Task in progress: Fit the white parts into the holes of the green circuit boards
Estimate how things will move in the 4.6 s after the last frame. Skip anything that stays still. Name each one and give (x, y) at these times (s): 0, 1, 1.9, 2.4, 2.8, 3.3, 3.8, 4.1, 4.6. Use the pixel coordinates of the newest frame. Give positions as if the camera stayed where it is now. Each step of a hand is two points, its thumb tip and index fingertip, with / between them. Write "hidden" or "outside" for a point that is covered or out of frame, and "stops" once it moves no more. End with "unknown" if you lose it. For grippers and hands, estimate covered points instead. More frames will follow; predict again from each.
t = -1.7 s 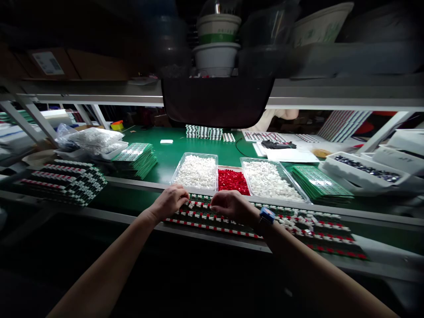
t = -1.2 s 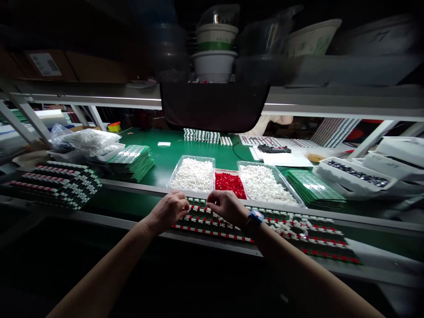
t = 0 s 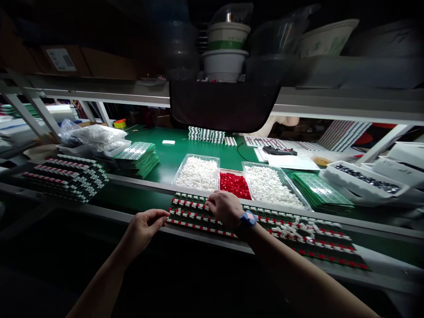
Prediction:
small white plastic connector: hidden hidden hidden (199, 212) (202, 212) (199, 207) (184, 212) (183, 212) hidden
left hand: (168, 217)/(170, 216) (172, 205)/(174, 207) (173, 207)/(175, 209) (173, 207)/(175, 210) (190, 211)/(194, 212) (190, 209)/(193, 211) (168, 216)/(170, 215) (167, 229)/(169, 225) (166, 233)/(169, 226)
right hand: (207, 203)/(207, 207) (180, 208)/(179, 211) (193, 203)/(187, 205) (198, 208)/(201, 216) (205, 215)/(202, 213) (202, 211)/(200, 211) (187, 209)/(187, 213) (186, 211)/(187, 213) (215, 198)/(213, 201)

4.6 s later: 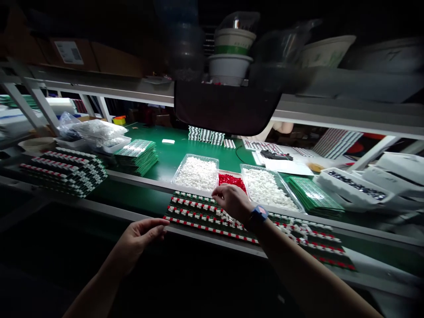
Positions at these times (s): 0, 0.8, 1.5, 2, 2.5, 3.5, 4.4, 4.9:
small white plastic connector: hidden hidden (223, 213) (225, 211) (222, 212) (203, 216) (203, 217) hidden
left hand: (166, 230)/(169, 223) (178, 206)/(180, 208) (180, 205)/(182, 209) (215, 209)/(216, 211) (218, 213)/(218, 216) (182, 229)/(181, 224) (177, 243)/(178, 236) (184, 227)/(183, 225)
right hand: (215, 198)/(212, 200) (219, 214)/(221, 215) (226, 210)/(226, 212) (228, 211)/(229, 213) (224, 214)/(224, 215) (207, 216)/(205, 216) (207, 214)/(206, 216) (231, 213)/(226, 213)

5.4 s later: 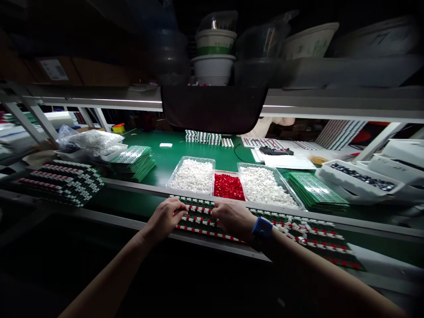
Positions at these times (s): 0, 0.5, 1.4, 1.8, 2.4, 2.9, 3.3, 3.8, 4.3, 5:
small white plastic connector: hidden hidden (232, 215) (231, 214) (213, 209) hidden hidden hidden hidden hidden
left hand: (185, 211)/(188, 213) (184, 213)/(187, 215) (220, 213)/(222, 214) (223, 214)/(225, 217) (190, 220)/(191, 217) (183, 227)/(183, 223) (190, 214)/(190, 215) (191, 213)/(194, 216) (192, 214)/(194, 217) (188, 220)/(189, 220)
right hand: (221, 219)/(219, 222) (224, 216)/(222, 219) (236, 215)/(234, 216) (235, 213)/(232, 214) (216, 208)/(216, 210) (221, 205)/(220, 209) (221, 210)/(221, 214) (224, 211)/(223, 212) (212, 216)/(209, 217) (207, 218)/(206, 220)

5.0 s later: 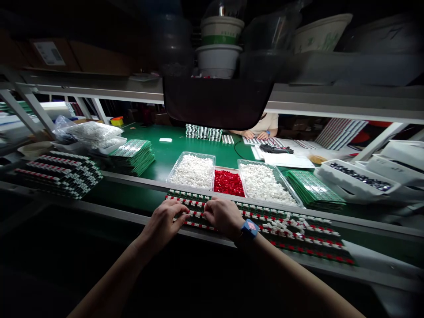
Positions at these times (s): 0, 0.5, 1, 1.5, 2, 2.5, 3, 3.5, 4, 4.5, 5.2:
small white plastic connector: hidden hidden hidden hidden (233, 211) (228, 207) (220, 204) (220, 205) (219, 206) hidden hidden
left hand: (188, 214)/(190, 214) (193, 215)/(195, 217) (214, 210)/(216, 212) (220, 212)/(223, 215) (222, 211)/(222, 217) (221, 210)/(222, 211) (213, 220)/(213, 222) (209, 241)/(208, 237) (208, 234)/(207, 232) (206, 234)/(206, 232) (205, 219)/(203, 218)
right hand: (207, 213)/(206, 215) (233, 209)/(230, 211) (226, 212)/(226, 213) (237, 209)/(237, 209) (238, 214)/(233, 213) (233, 209)/(228, 210) (222, 203)/(221, 205) (223, 203)/(222, 206) (221, 203)/(222, 207) (223, 201)/(222, 205) (223, 205)/(222, 206)

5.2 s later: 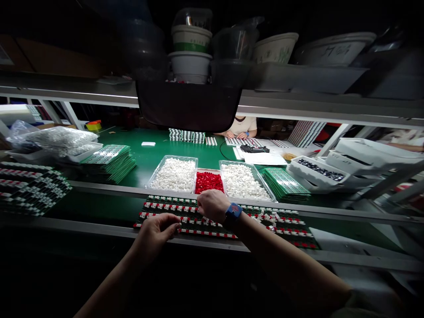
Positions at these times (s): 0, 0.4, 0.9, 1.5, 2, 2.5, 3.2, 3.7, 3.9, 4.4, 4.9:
left hand: (182, 224)/(181, 223) (192, 213)/(195, 216) (191, 215)/(195, 219) (206, 211)/(203, 206) (194, 217)/(193, 213) (189, 219)/(188, 216) (200, 204)/(203, 206) (201, 205)/(203, 209) (204, 206)/(205, 210) (210, 210)/(209, 218) (203, 207)/(205, 209)
right hand: (202, 207)/(202, 208) (201, 208)/(201, 208) (211, 204)/(209, 206) (206, 211)/(205, 212) (204, 215)/(201, 217) (206, 216)/(204, 219) (226, 209)/(224, 209) (226, 213)/(225, 214) (225, 214)/(223, 215) (224, 215)/(222, 217) (218, 209)/(217, 209)

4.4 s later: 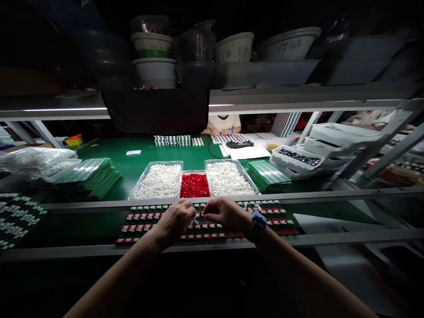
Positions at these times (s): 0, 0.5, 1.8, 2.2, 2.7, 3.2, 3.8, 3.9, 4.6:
small white plastic connector: (202, 214) (198, 212) (194, 218) hidden hidden hidden hidden hidden hidden
small white plastic connector: hidden hidden hidden hidden hidden (198, 213) (193, 213) (193, 211) (189, 213)
left hand: (193, 213)/(193, 222) (185, 212)/(187, 214) (176, 224)/(174, 221) (183, 220)/(184, 220) (184, 220)/(186, 224) (189, 219)/(191, 222) (190, 217)/(190, 219) (187, 217)/(186, 218) (173, 242)/(177, 241)
right hand: (207, 217)/(204, 219) (201, 212)/(200, 212) (197, 217)/(195, 218) (201, 217)/(200, 216) (207, 214)/(202, 213) (206, 214)/(200, 215) (198, 214)/(194, 215) (195, 212)/(192, 213) (191, 211)/(191, 213)

